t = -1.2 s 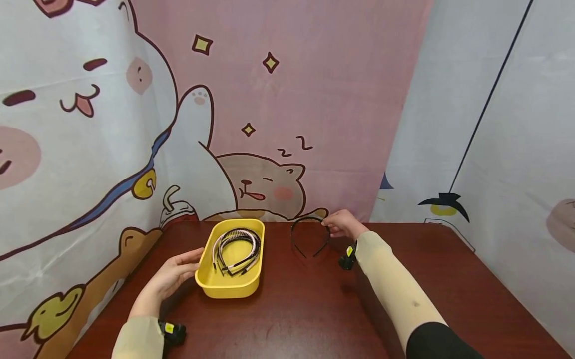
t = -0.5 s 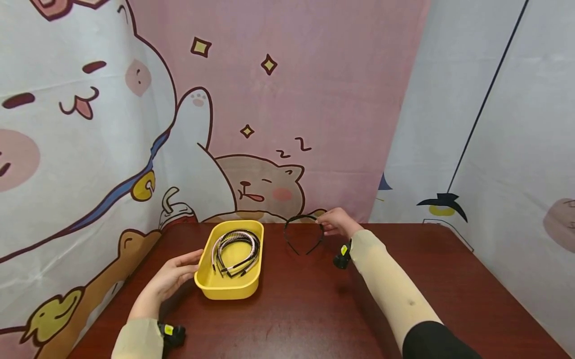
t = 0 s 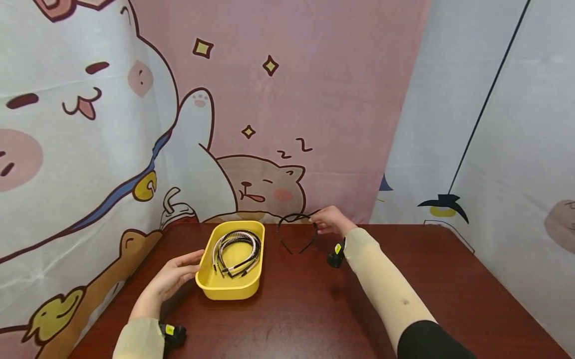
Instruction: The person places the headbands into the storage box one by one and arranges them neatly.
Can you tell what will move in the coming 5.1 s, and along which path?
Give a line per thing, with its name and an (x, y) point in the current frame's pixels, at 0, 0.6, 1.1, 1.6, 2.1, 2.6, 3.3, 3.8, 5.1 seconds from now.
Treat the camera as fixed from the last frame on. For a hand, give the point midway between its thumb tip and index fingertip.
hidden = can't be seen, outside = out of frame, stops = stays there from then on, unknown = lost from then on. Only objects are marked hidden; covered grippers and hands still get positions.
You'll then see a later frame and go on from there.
thin black headband: (297, 232) (293, 229) (288, 228) (284, 228) (280, 227) (274, 226) (259, 226) (249, 229) (238, 238)
right hand: (317, 220) (313, 216) (308, 215) (305, 216) (300, 216) (294, 213) (279, 214) (271, 218) (259, 227)

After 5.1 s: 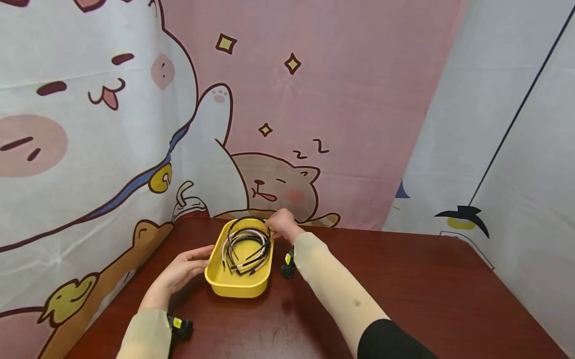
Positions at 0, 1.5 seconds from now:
right hand: (271, 227) (287, 225)

